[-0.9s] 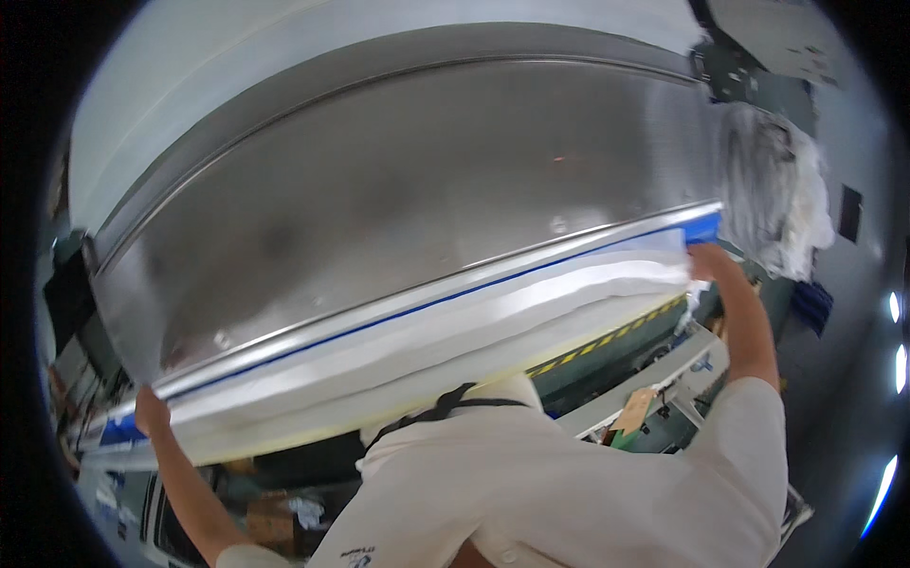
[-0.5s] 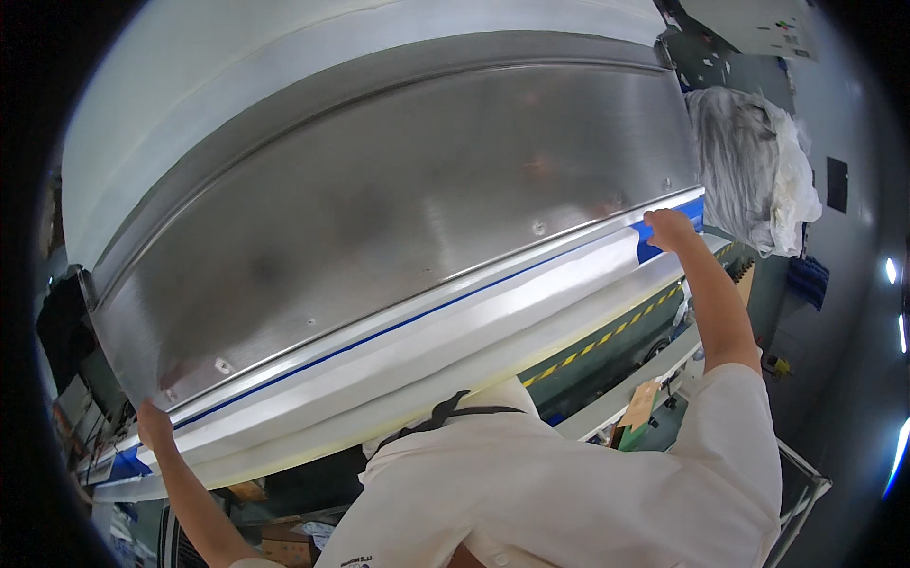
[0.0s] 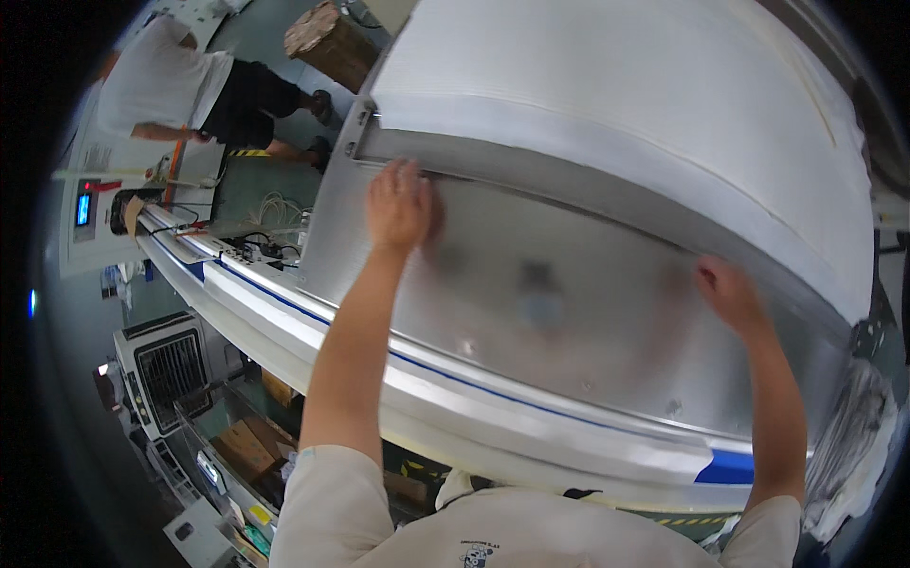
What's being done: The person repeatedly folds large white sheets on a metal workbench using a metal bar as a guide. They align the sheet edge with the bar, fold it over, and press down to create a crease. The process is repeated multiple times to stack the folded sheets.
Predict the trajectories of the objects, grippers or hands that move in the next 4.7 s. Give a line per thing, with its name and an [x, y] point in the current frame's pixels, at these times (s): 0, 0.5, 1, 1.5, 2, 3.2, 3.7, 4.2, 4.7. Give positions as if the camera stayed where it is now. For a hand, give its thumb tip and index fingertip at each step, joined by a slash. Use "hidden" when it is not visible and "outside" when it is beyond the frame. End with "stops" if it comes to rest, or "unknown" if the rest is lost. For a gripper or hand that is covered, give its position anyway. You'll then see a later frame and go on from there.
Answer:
folded white sheet: hidden hidden [572, 133] [559, 128] [562, 138] [684, 218] [687, 202] [667, 329] [621, 449]
left hand: [418, 187]/[407, 165] [443, 163]/[431, 144] [408, 104]/[397, 80] [405, 96]/[402, 73] [406, 103]/[399, 86] [328, 105]/[329, 103] [340, 97]/[344, 94] [285, 217]/[295, 209] [316, 356]/[311, 354]
right hand: [698, 278]/[702, 276] [429, 63]/[440, 60] [433, 58]/[443, 55] [434, 58]/[441, 57] [432, 57]/[440, 56] [861, 286]/[860, 283] [875, 312]/[876, 301] [858, 424]/[861, 409] [803, 477]/[802, 480]

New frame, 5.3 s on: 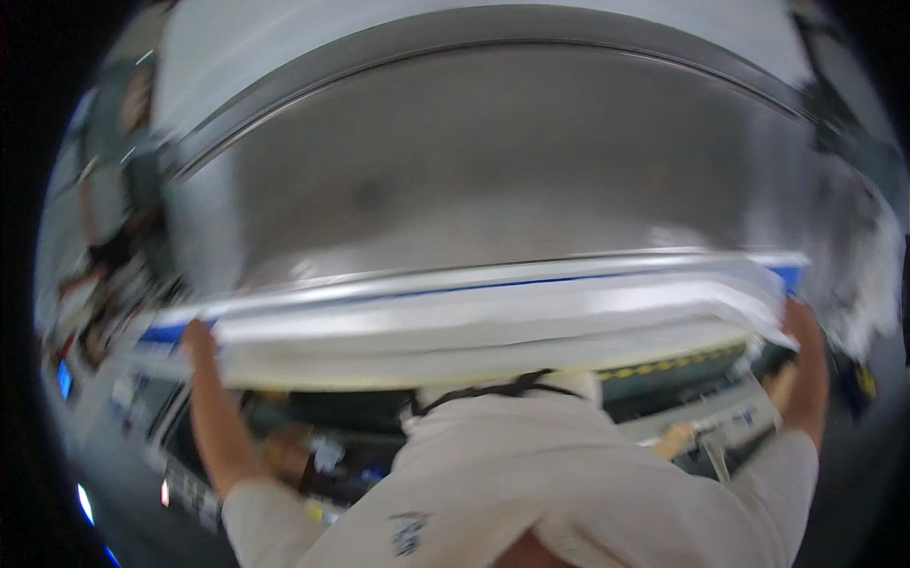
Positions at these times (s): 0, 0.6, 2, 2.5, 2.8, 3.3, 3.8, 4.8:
folded white sheet: [498, 318] [530, 307] [186, 420] [186, 420] hidden hidden hidden hidden
left hand: [215, 324]/[206, 318] [213, 301]/[214, 298] [419, 474]/[426, 463] [408, 485]/[412, 471] [404, 489]/[405, 474] [423, 485]/[423, 477] [451, 508]/[453, 500] [521, 497]/[544, 479]
right hand: [785, 329]/[788, 316] [767, 295]/[773, 284] [411, 467]/[414, 456] [374, 462]/[376, 456] [362, 457]/[365, 450] [382, 474]/[382, 467] [412, 488]/[412, 484] [371, 497]/[369, 493]

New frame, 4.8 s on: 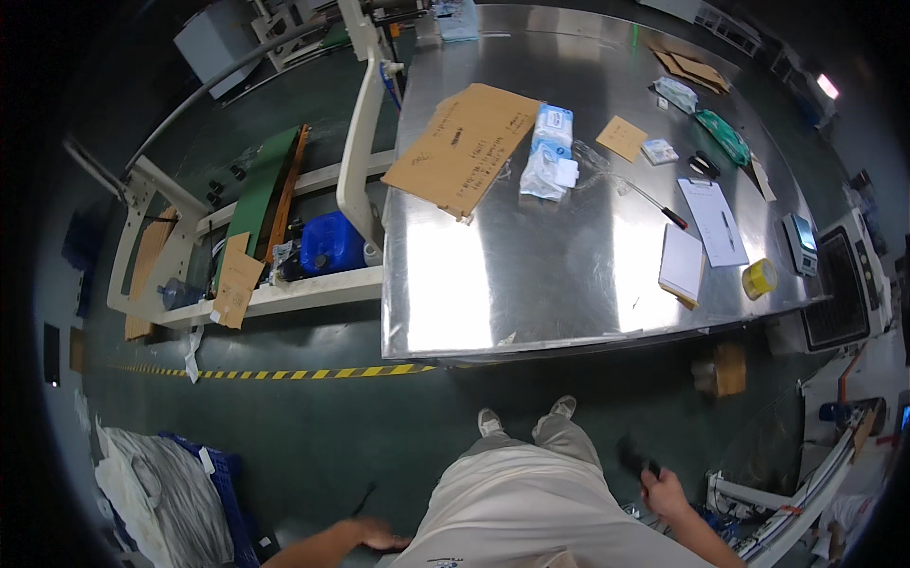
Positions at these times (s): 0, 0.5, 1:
left hand: [417, 528]/[395, 528] [444, 539]/[445, 546] [451, 557]/[456, 560]
right hand: [643, 478]/[640, 490] [642, 536]/[651, 543] [653, 532]/[665, 534]

